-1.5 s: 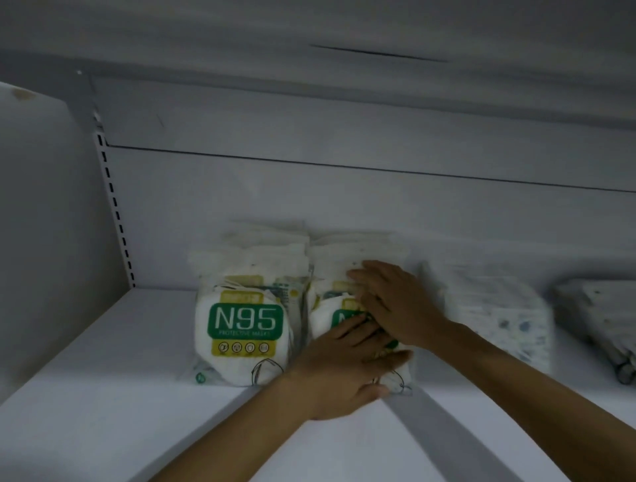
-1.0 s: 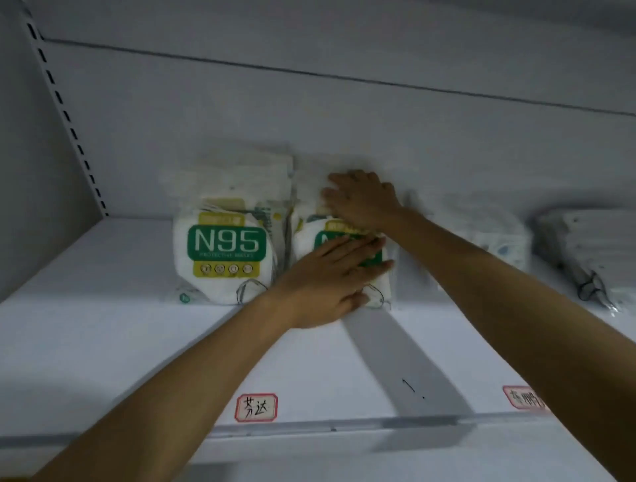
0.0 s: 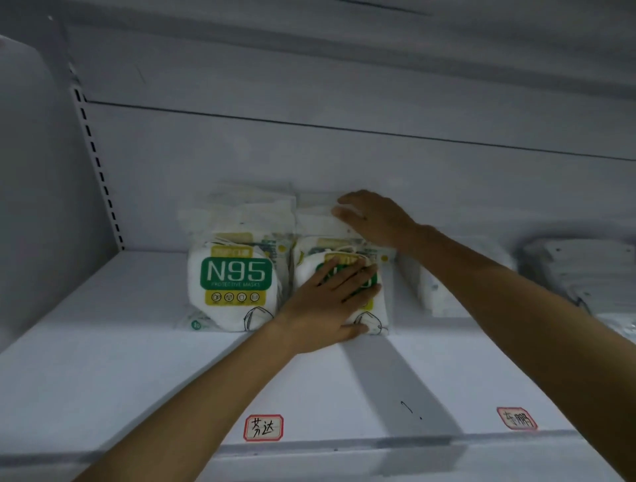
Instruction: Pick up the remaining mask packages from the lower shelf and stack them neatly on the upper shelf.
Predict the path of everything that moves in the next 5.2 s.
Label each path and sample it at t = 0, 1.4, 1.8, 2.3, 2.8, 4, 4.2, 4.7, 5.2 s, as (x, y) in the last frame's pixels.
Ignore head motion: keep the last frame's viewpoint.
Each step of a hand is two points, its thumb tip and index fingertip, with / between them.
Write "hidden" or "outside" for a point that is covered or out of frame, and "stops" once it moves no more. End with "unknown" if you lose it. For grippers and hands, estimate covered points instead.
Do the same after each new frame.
stack of white wrapped masks: (591, 281) (591, 281) (591, 281) (591, 281) (580, 277) (587, 290) (603, 294) (587, 302) (600, 311)
left hand: (365, 321)/(371, 281) (386, 270)/(375, 231) (526, 275)/(507, 226) outside/(614, 256) (589, 307)/(521, 259) (587, 298)/(532, 248) outside outside/(600, 276) outside/(617, 286)
right hand: (335, 209)/(339, 199) (395, 287)/(393, 252) (551, 276)/(546, 228) outside (623, 308)/(630, 259) (595, 254)/(577, 247) (579, 248)/(562, 237) (561, 274)/(547, 267) (572, 286)/(544, 273)

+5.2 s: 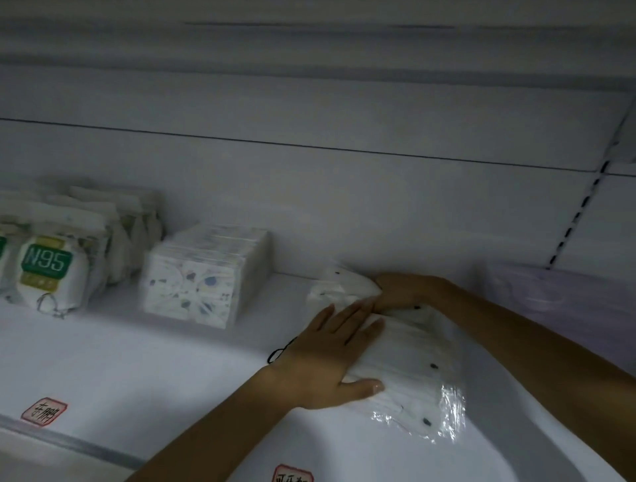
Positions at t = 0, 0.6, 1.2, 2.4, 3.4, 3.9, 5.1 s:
stack of white wrapped masks: (393, 350) (370, 314) (362, 292) (353, 299) (359, 292) (361, 294) (357, 288)
left hand: (378, 377)/(377, 316) (367, 337)/(380, 296) (368, 329)/(380, 278) (311, 259)/(285, 257) (345, 308)/(306, 244) (337, 324)/(296, 245) (338, 306)/(298, 249)
right hand: (355, 311)/(363, 294) (350, 281)/(348, 259) (338, 254)/(357, 265) (366, 320)/(437, 285) (429, 269)/(426, 284) (369, 265)/(388, 255) (438, 262)/(430, 264)

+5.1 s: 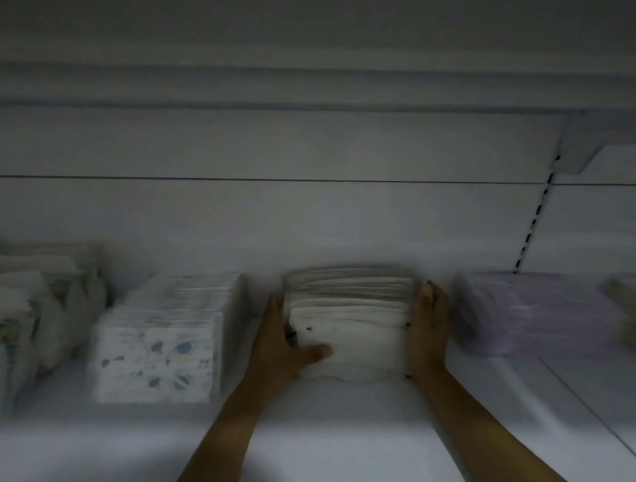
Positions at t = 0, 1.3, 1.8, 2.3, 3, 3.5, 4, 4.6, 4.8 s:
stack of white wrapped masks: (350, 323) (362, 374) (356, 346) (352, 322) (343, 320) (345, 324) (347, 327) (338, 329) (334, 328)
left hand: (335, 349)/(278, 288) (327, 409)/(309, 335) (322, 379)/(285, 306) (326, 339)/(290, 294) (320, 338)/(273, 283) (320, 340)/(296, 286) (349, 351)/(352, 303) (362, 368)/(361, 328) (365, 370)/(361, 315)
right hand: (426, 284)/(416, 286) (430, 318)/(400, 324) unknown

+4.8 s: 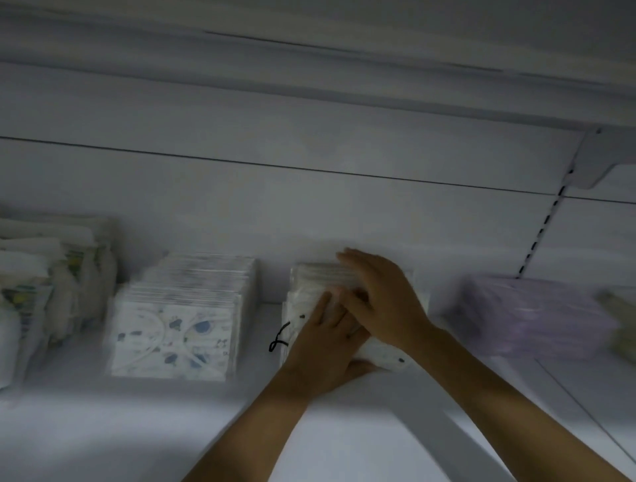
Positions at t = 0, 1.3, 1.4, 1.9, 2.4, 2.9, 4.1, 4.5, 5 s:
stack of white wrapped masks: (350, 317) (359, 316) (357, 316) (363, 321) stops
left hand: (376, 359)/(375, 307) (366, 362)/(355, 297) (366, 362)/(353, 293) (357, 322)/(293, 267) (351, 316)/(311, 272) (369, 351)/(338, 294) outside/(538, 379) outside/(600, 353) (633, 400)/(580, 337)
right hand: (334, 285)/(338, 252) (387, 335)/(418, 308) (384, 342)/(423, 309) (385, 344)/(405, 314) (388, 341)/(431, 307) (394, 346)/(423, 289) outside/(618, 402) outside (608, 321)/(587, 333)

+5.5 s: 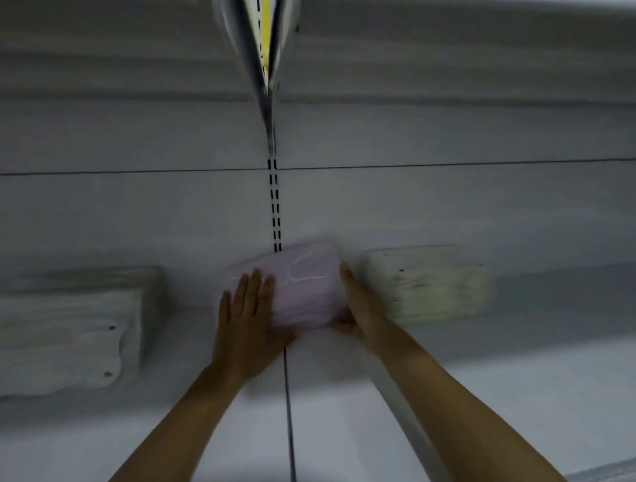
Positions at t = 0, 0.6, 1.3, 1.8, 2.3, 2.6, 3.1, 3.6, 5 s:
stack of purple wrapped masks: (288, 290) (284, 291) (277, 308) (280, 308) (287, 315) (287, 307) (287, 307) (279, 304) (278, 304)
left hand: (298, 328)/(268, 282) (298, 323)/(268, 284) (255, 324)/(221, 292) (254, 339)/(226, 299) (258, 327)/(205, 271) (264, 335)/(211, 268) (264, 331)/(215, 275) (264, 324)/(224, 282) (256, 307)/(230, 278)
right hand: (338, 257)/(329, 277) (319, 249)/(317, 283) (307, 319)/(311, 291) (313, 333)/(315, 296) (344, 265)/(324, 270) (350, 261)/(333, 270) (346, 267)/(345, 268) (296, 292)/(318, 254) (294, 309)/(304, 282)

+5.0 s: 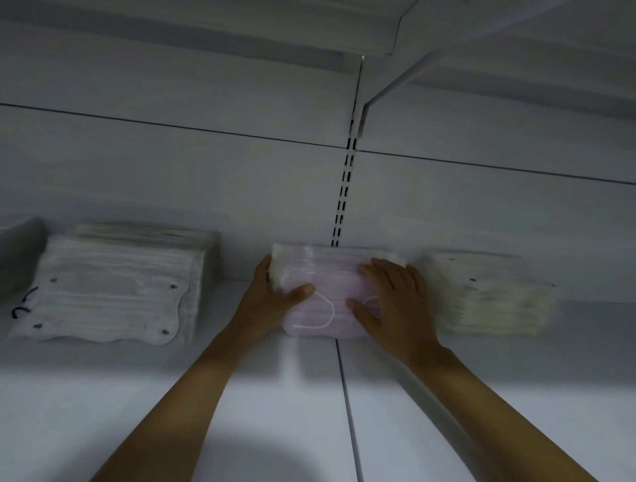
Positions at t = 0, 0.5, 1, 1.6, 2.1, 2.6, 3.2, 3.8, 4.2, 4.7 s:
stack of purple wrapped masks: (336, 290) (336, 290) (340, 291) (337, 292) (341, 292) (340, 290) (346, 280) (346, 280) (346, 280) (346, 287)
single purple wrapped mask: hidden (348, 311) (423, 243) (369, 286) (432, 309) (422, 290) (362, 340) (372, 288) (347, 312) (343, 308)
left hand: (319, 290)/(284, 256) (319, 303)/(286, 256) (314, 299)/(284, 257) (289, 258)/(269, 252) (322, 334)/(321, 262) (318, 291)/(326, 269) (350, 294)/(358, 282) (333, 284)/(326, 274) (308, 296)/(300, 277) (326, 312)/(259, 253)
right hand: (354, 298)/(364, 272) (352, 305)/(361, 278) (458, 245)/(456, 252) (378, 310)/(375, 312) (456, 320)/(454, 325) (479, 287)/(466, 283) (392, 333)/(385, 329) (397, 308)/(403, 296) (381, 321)/(412, 287) (369, 314)/(402, 287)

